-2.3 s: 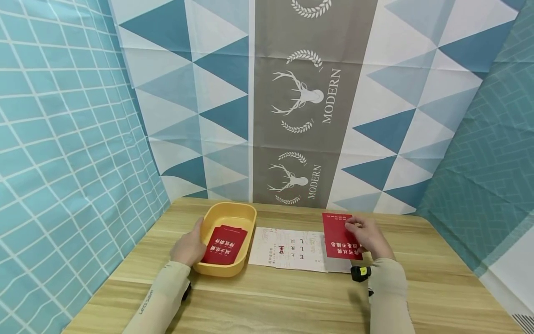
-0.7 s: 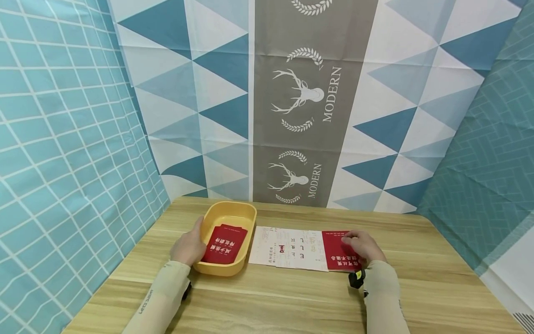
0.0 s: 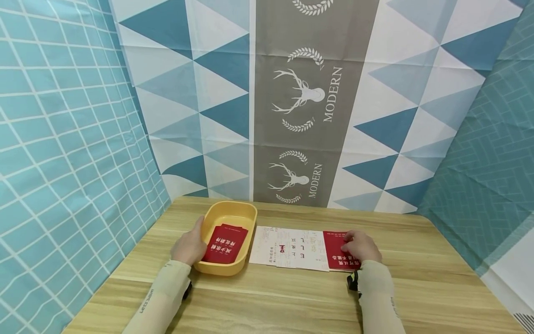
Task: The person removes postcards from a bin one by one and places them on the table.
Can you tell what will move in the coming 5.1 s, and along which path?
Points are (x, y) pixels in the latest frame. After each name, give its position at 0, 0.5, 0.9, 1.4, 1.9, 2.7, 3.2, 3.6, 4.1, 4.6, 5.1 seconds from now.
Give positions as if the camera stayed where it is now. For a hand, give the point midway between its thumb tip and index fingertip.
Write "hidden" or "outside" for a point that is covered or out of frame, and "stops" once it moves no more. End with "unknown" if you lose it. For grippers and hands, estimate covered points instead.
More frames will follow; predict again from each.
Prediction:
right hand: (340, 245) (341, 247) (341, 246) (341, 247) (341, 248) (341, 249) (341, 249) (323, 238) (233, 248) (213, 256) (217, 255)

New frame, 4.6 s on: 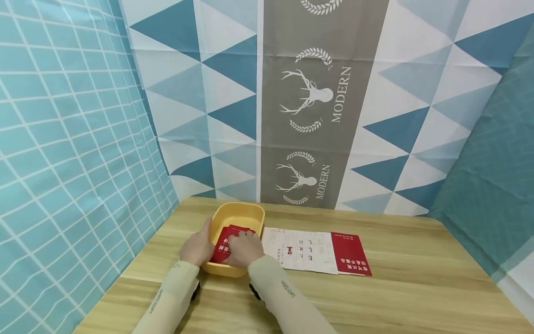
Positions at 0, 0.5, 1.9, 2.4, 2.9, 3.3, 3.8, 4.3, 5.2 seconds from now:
red postcard with eight bold white characters: (229, 243) (231, 244) (234, 239) (233, 241) (232, 243) (233, 239) (232, 235) (230, 231) (288, 216)
right hand: (221, 257) (224, 256) (225, 255) (227, 256) (225, 254) (224, 252) (224, 245) (233, 237) (295, 209)

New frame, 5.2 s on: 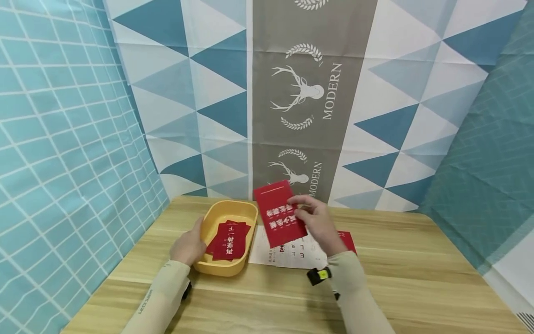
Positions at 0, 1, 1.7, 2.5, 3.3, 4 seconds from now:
red postcard with eight bold white characters: (279, 214) (343, 205) (355, 246) (353, 250) stops
right hand: (285, 207) (358, 205) (366, 243) (362, 248) stops

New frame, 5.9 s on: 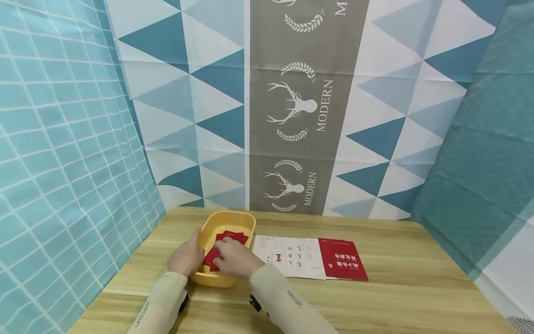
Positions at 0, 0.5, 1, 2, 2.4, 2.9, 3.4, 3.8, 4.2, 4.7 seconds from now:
red postcard with one column of white characters: (229, 247) (228, 248) (225, 251) (226, 245) (220, 242) (216, 243) (219, 241) (221, 238) (245, 231) (292, 219)
right hand: (209, 260) (208, 266) (209, 266) (214, 253) (220, 245) (217, 251) (222, 251) (226, 246) (255, 233) (304, 223)

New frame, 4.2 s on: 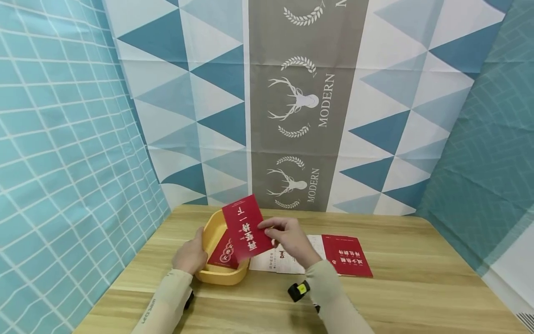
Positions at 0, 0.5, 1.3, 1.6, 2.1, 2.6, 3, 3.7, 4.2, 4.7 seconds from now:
red postcard with one column of white characters: (247, 228) (293, 216) (357, 238) (358, 250) (360, 253) (361, 254) stops
right hand: (256, 231) (306, 220) (365, 243) (366, 253) (370, 253) (368, 255) (368, 255) (368, 259) stops

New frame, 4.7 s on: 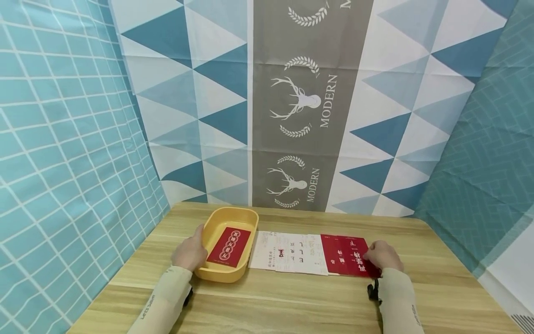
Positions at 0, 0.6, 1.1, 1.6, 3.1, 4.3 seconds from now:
red postcard with white chain of circles: (229, 247) (229, 247) (229, 247) (229, 245) (224, 241) (292, 205)
right hand: (366, 260) (338, 236) unknown

